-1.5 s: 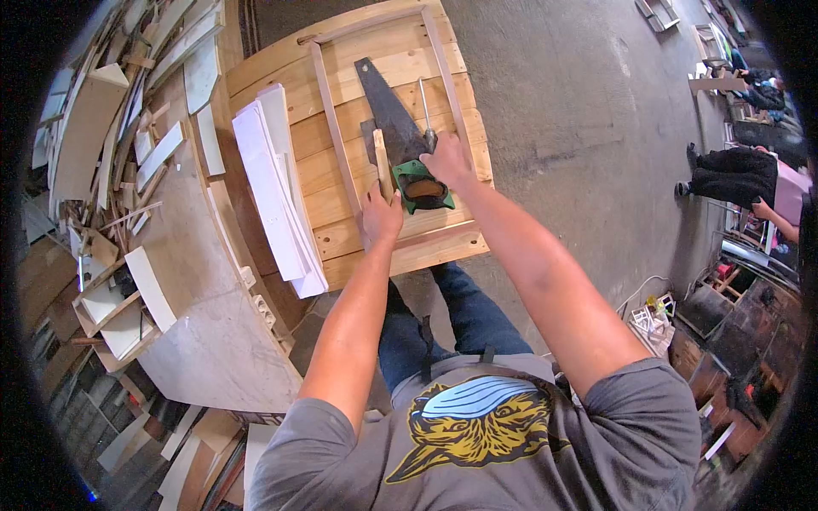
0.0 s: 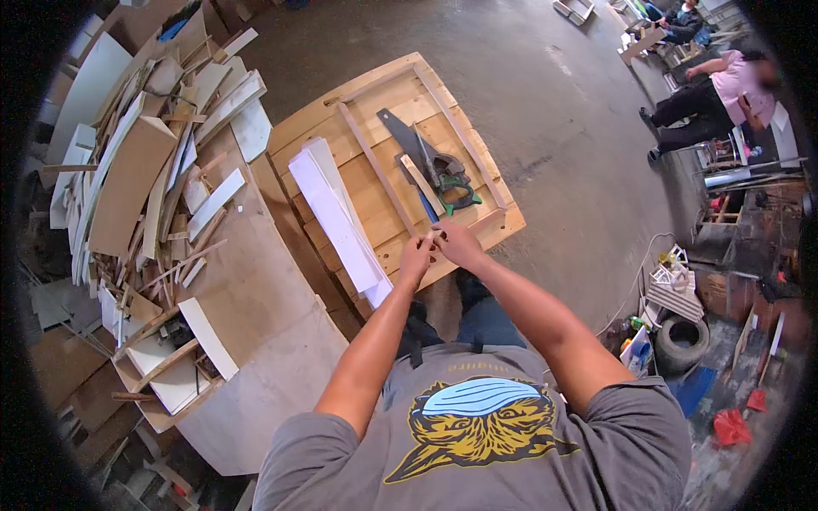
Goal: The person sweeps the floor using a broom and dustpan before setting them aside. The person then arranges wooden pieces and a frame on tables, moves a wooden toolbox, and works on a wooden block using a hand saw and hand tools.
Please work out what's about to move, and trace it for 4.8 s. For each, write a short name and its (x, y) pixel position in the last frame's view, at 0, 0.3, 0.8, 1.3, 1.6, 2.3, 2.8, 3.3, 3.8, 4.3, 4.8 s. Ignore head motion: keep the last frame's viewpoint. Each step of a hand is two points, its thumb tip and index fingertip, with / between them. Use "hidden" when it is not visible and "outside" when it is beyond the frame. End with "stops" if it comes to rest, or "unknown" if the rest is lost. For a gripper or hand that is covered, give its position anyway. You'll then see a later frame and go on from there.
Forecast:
wooden hammer handle: (422, 184) (422, 184) (422, 184) (422, 184) (422, 184) (422, 184) (421, 177) (413, 178) (413, 179) (428, 195) (470, 201)
dark metal claw hammer head: (449, 165) (449, 165) (449, 165) (449, 165) (449, 165) (449, 165) (449, 165) (449, 165) (449, 165) (457, 161) (481, 147)
long metal screwdriver: (427, 157) (427, 157) (427, 157) (427, 157) (427, 157) (427, 157) (441, 166) (447, 145) (440, 131) (438, 145) (438, 145)
left hand: (430, 234)/(434, 242) (430, 245)/(433, 254) (466, 229)/(464, 237) (447, 186)/(430, 184) (444, 175)/(428, 179) (446, 185)/(438, 197) (463, 188)/(464, 191) (435, 184)/(425, 189) (430, 176)/(414, 183) (442, 191)/(428, 190) (486, 188)/(473, 185)
right hand: (436, 236)/(435, 226) (436, 252)/(438, 245) (492, 240)/(492, 226) (479, 211)/(471, 186) (471, 208)/(460, 189) (471, 207)/(467, 192) (454, 177)/(457, 177) (464, 159)/(465, 158) (453, 150)/(458, 140) (457, 170)/(466, 152) (489, 142)/(481, 145)

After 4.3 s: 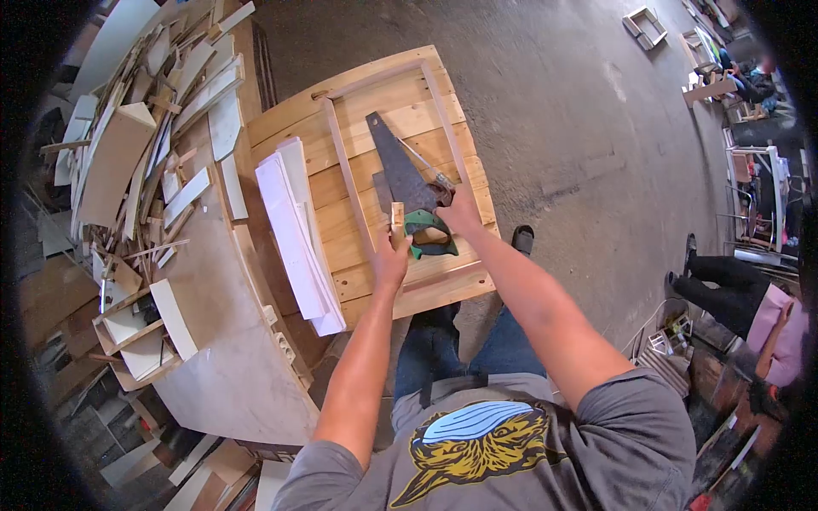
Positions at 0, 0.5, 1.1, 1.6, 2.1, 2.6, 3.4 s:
wooden hammer handle: (397, 233) (424, 267) (479, 340) (467, 389) (362, 424) (299, 419) (315, 391)
dark metal claw hammer head: (442, 197) (450, 210) (526, 294) (505, 372) (365, 459) (288, 477) (305, 446)
left hand: (409, 236)/(396, 230) (437, 271)/(430, 255) (516, 366)/(504, 337) (509, 415)/(502, 389) (360, 461)/(377, 447) (287, 453)/(306, 445) (285, 418)/(317, 410)
right hand: (437, 210)/(456, 189) (459, 209)/(451, 206) (530, 311)/(524, 284) (508, 387)/(497, 369) (382, 475)/(367, 460) (306, 488)/(282, 485) (316, 460)/(305, 453)

